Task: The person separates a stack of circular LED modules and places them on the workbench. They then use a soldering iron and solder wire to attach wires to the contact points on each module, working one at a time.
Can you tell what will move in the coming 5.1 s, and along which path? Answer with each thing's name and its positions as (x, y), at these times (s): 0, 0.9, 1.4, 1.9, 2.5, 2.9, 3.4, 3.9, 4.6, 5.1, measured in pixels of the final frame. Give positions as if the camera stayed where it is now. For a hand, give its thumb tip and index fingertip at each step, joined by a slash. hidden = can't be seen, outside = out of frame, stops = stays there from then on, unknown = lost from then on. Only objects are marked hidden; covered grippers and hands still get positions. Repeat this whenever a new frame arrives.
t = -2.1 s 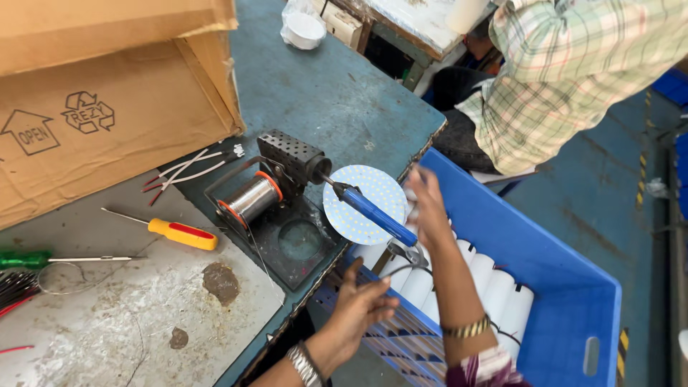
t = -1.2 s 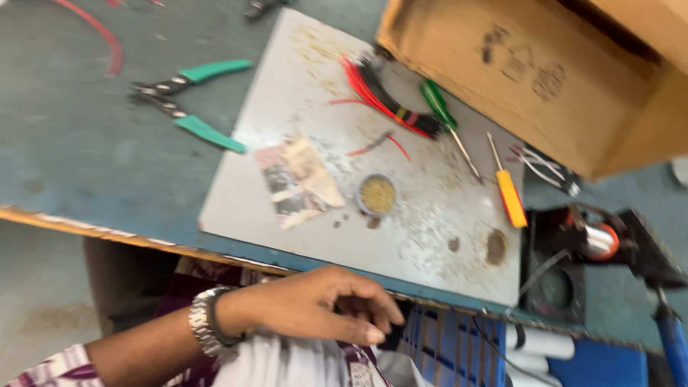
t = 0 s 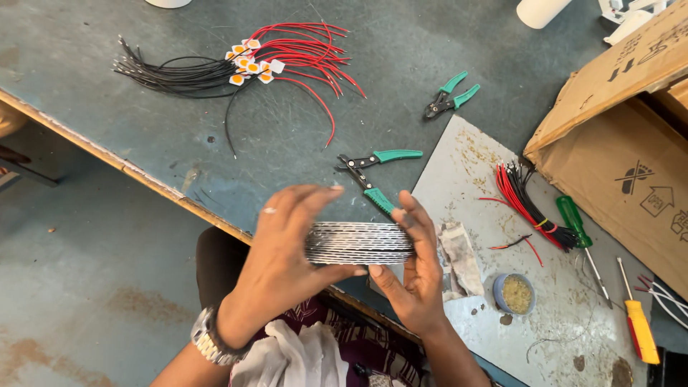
stack of round white LED modules: (358, 243) (341, 212) (371, 239) (369, 216) stops
left hand: (351, 271)/(332, 192) (351, 245)/(311, 214) (373, 258)/(356, 219) (368, 225)/(374, 184) (368, 218)/(372, 182) (371, 218)/(374, 183) (369, 212)/(373, 178) (368, 211)/(371, 175) (363, 205)/(371, 175) (357, 201)/(371, 175)
right hand: (376, 262)/(397, 211) (378, 236)/(399, 187) (395, 256)/(404, 238) (385, 232)/(391, 217) (390, 233)/(400, 220) (395, 232)/(402, 220) (400, 237)/(396, 209) (400, 238)/(391, 214) (403, 237)/(397, 211) (401, 239)/(387, 202)

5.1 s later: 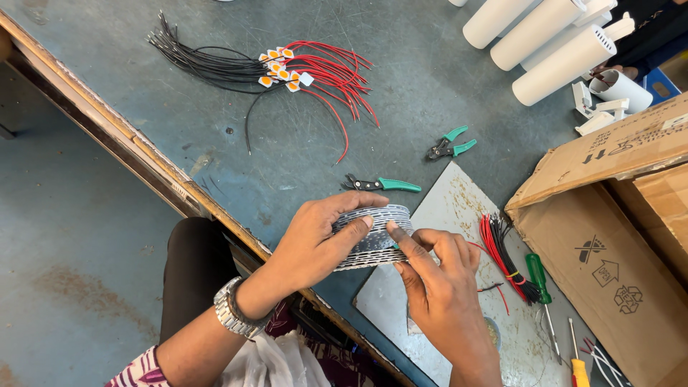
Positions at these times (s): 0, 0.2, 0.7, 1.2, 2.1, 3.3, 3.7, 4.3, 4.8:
left hand: (366, 220)/(381, 199) (366, 220)/(380, 199) (367, 222)/(380, 199) (366, 219)/(380, 198) (360, 215)/(378, 197) (359, 210)/(377, 198) (359, 209)/(376, 194) (352, 211)/(369, 196) (355, 217)/(372, 200)
right hand: (395, 266)/(391, 227) (396, 267)/(392, 229) (392, 264)/(393, 223) (394, 267)/(390, 226) (390, 265)/(388, 222) (390, 263)/(396, 221) (389, 264)/(387, 214) (387, 268)/(392, 236) (385, 263)/(389, 235)

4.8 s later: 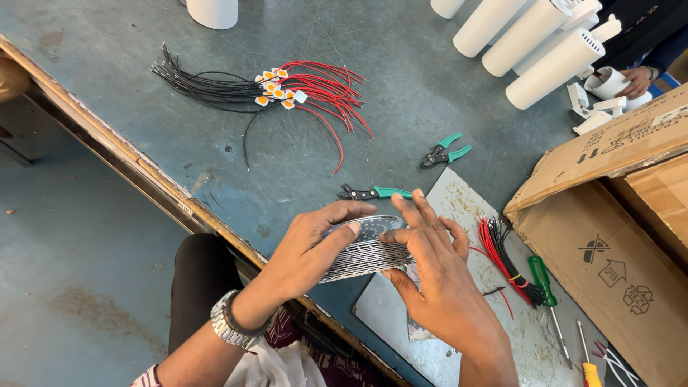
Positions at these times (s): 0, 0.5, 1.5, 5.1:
stack of round white LED modules: (365, 248) (339, 260) (303, 313) (288, 225)
left hand: (353, 226)/(369, 209) (344, 295)/(325, 225) (233, 252)/(256, 238) (294, 229)/(297, 199)
right hand: (385, 271)/(388, 242) (374, 274)/(378, 240) (348, 323)/(352, 298) outside

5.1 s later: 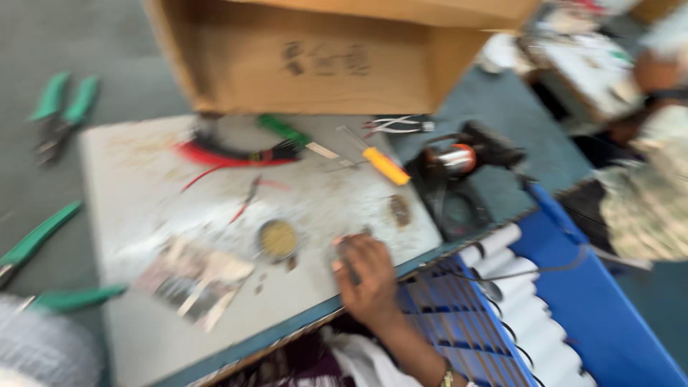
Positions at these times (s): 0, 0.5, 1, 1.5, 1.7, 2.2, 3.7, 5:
stack of round white LED modules: (45, 349) (16, 335) (9, 337) (44, 330) (64, 342) (265, 273) (264, 279) (264, 279)
small round tin of flux: (277, 240) (277, 240) (202, 264) (148, 229) stops
stained cloth rag: (196, 282) (196, 282) (156, 280) (99, 253) stops
left hand: (2, 381)/outside (8, 370)/(21, 315) (9, 367)/(29, 302) (34, 365)/(54, 305) (56, 360)/(65, 305) (260, 269)/(258, 247) outside outside
right hand: (337, 263)/(340, 244) (297, 257)/(324, 182) (219, 276)/(214, 182) (234, 222)/(231, 146) (321, 220)/(318, 194) (342, 247)/(341, 239) (409, 272)/(375, 269) (380, 236)/(364, 221)

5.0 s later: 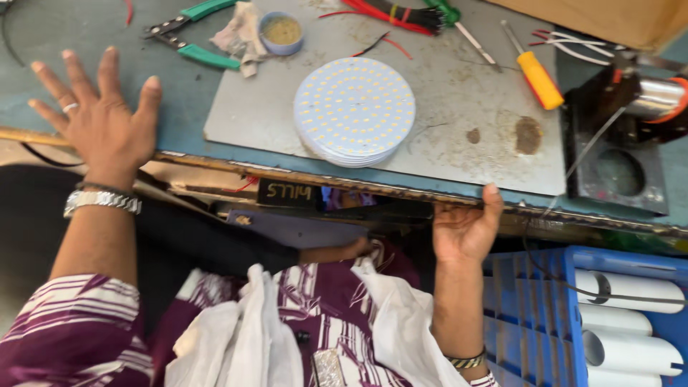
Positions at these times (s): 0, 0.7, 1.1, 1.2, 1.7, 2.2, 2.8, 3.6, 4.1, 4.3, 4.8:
stack of round white LED modules: (355, 111) (355, 111) (355, 111) (355, 111) (355, 111) (355, 111) (355, 111) (375, 128) (390, 125) stops
short piece of solder wire: (432, 127) (432, 127) (451, 113) (456, 110) (483, 90) (514, 68) (410, 138) (374, 104) (376, 76) (377, 65) (366, 86)
left hand: (157, 82)/(115, 49) (183, 119)/(165, 78) (184, 117)/(160, 73) (185, 122)/(160, 81) (284, 115)/(284, 80) (491, 69)/(517, 55) (371, 116)/(373, 107) (343, 100)/(347, 103) (364, 78)/(365, 86) (346, 70)/(349, 78) (333, 101)/(336, 108)
right hand: (490, 189)/(479, 172) (534, 243)/(535, 249) (444, 162)/(438, 138) (446, 164)/(434, 144) (498, 118)/(505, 120) (536, 74)/(570, 74) (447, 134)/(447, 129) (447, 123)/(445, 101) (487, 159)/(515, 128) (422, 253)/(413, 243) (414, 200)/(419, 183)

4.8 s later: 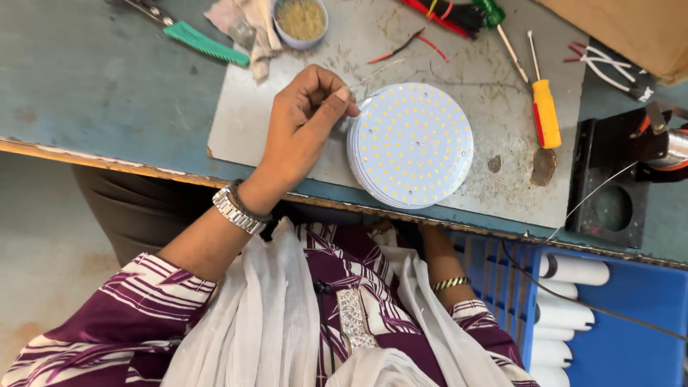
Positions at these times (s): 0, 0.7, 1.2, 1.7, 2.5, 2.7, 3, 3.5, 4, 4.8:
blue-handled soldering iron: hidden hidden hidden hidden hidden hidden hidden hidden outside (628, 198)
short piece of solder wire: (378, 71) (389, 87) (395, 116) (398, 132) (403, 156) (405, 153) (407, 154) (410, 154) (412, 158) (422, 155)
left hand: (343, 93)/(345, 98) (350, 110)/(351, 113) (356, 123)/(352, 122) (390, 152)/(384, 150) (378, 156)/(367, 158) (381, 152)/(368, 154) (383, 150)/(372, 148) (386, 151)/(373, 148) (389, 156)/(375, 158) (402, 157)/(391, 158)
right hand: (403, 180)/(409, 161) (352, 151)/(357, 128) (366, 204)/(374, 184) (454, 281)/(457, 264) outside/(685, 262) outside outside outside outside (610, 186)/(617, 192)

